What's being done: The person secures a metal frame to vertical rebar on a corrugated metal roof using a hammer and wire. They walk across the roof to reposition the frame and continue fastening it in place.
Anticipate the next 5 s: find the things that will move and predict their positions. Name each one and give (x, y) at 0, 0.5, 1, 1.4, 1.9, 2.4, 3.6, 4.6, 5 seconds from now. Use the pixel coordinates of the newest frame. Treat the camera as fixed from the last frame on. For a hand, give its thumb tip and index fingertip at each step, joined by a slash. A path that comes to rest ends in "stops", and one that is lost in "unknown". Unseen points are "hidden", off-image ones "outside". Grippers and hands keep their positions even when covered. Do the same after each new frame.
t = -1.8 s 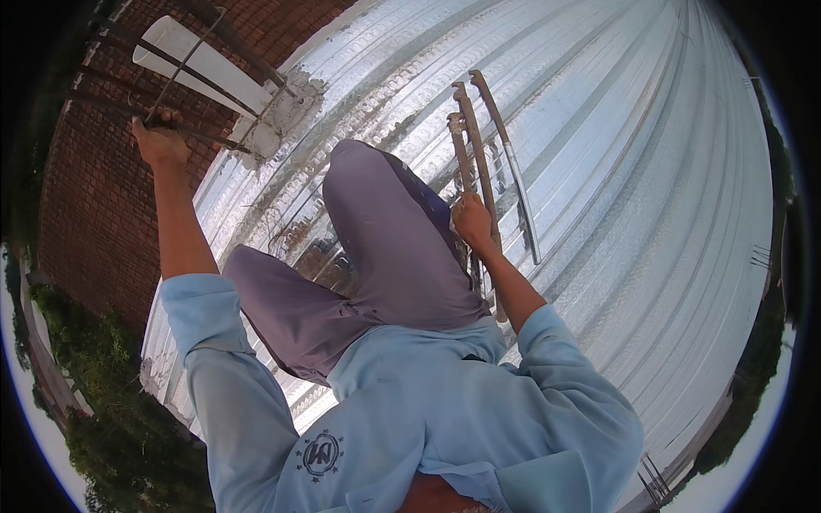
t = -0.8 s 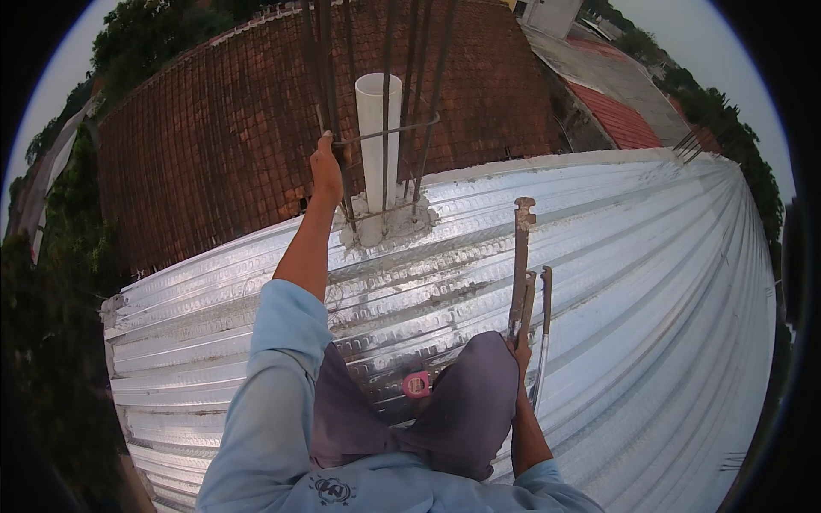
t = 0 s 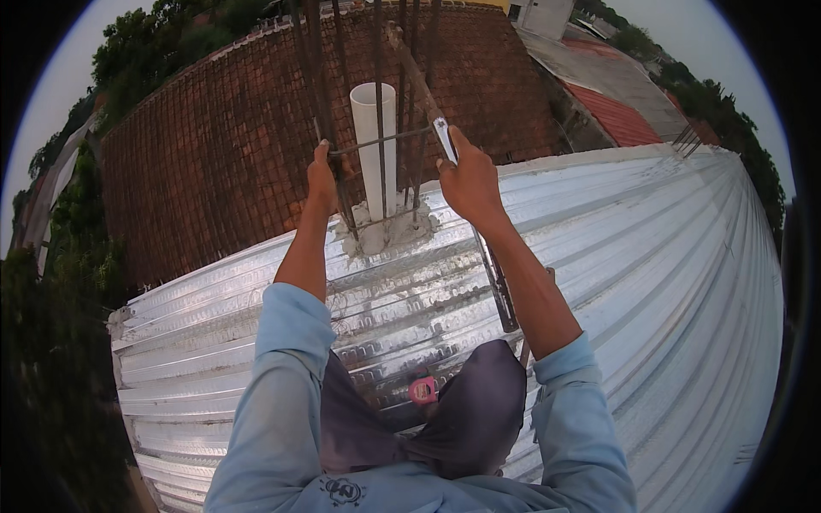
rusty rebar bender with chrome handle: (453, 156) (440, 162) (463, 190) (418, 222) (382, 170) (379, 192) (438, 216) (433, 191) (442, 284)
rectangular steel stirrup frame: (381, 140) (377, 155) (376, 161) (375, 159) (374, 159) (385, 168) (385, 172) (377, 179) (376, 181)
left hand: (323, 142)/(344, 159) (324, 149)/(346, 168) (327, 154)/(348, 173) (333, 152)/(350, 170) (342, 154)/(327, 166) (343, 166)/(339, 180) (331, 172)/(351, 187) (331, 169)/(349, 184) (334, 171)/(355, 189)
right hand: (443, 165)/(456, 132) (434, 173)/(440, 142) (459, 206)/(467, 173) (419, 245)/(423, 208) (379, 187)/(384, 157) (377, 202)/(381, 172) (433, 229)/(443, 199) (431, 201)/(434, 176) (440, 302)/(447, 272)

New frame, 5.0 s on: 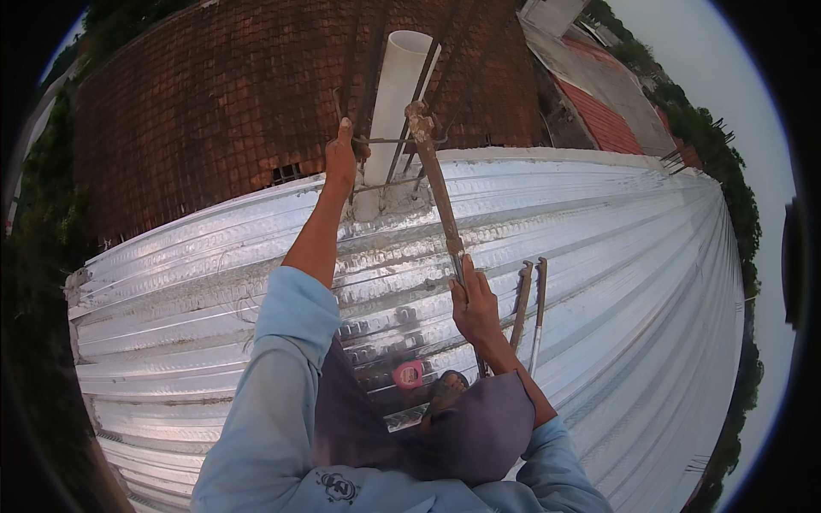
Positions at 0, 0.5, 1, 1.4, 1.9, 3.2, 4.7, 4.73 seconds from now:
rusty rebar bender with chrome handle: (459, 267) (410, 149) (393, 158) (399, 185) (415, 203) (451, 162) (453, 285) (454, 285)
rectangular steel stirrup frame: (393, 141) (388, 142) (384, 148) (392, 154) (391, 153) (397, 154) (377, 158) (377, 160)
left hand: (347, 123)/(366, 146) (342, 128)/(352, 132) (347, 138)/(352, 150) (337, 143)/(352, 152) (337, 144)/(359, 153) (334, 142)/(357, 160) (347, 143)/(362, 150) (348, 141)/(364, 149)
right hand: (454, 286)/(468, 254) (401, 169)/(414, 137) (381, 175)/(393, 142) (393, 195)/(399, 163) (409, 217)/(413, 188) (446, 166)/(448, 138) (450, 307)/(465, 286) (449, 304)/(465, 284)

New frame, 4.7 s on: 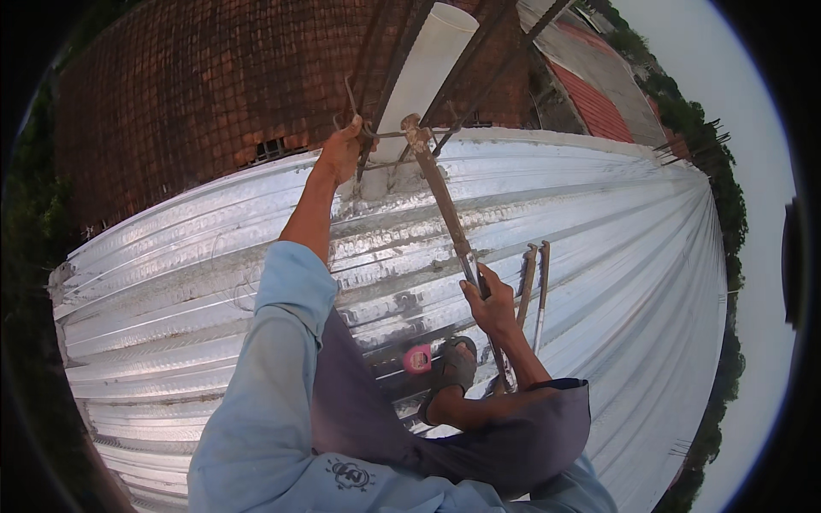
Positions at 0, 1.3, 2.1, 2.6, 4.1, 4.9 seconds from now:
rusty rebar bender with chrome handle: (471, 267) (489, 288) (484, 292) (477, 297) stops
rectangular steel stirrup frame: (393, 133) (423, 128) (408, 129) stops
bundle of thin tie wire: (246, 295) (246, 295) (246, 295) (298, 285) (290, 239) (151, 262)
single strand of tie wire: hidden hidden hidden hidden (351, 261) (387, 273)
left hand: (360, 112)/(375, 121) (360, 124)/(346, 126) (288, 273)/(277, 270) (288, 296)/(287, 291) (273, 257)/(275, 261) (141, 287)/(144, 287)
right hand: (465, 286)/(480, 266) (468, 302)/(474, 290) (474, 300)/(483, 297) (488, 289)/(492, 275) (364, 245)/(362, 243) (467, 245)/(462, 242)

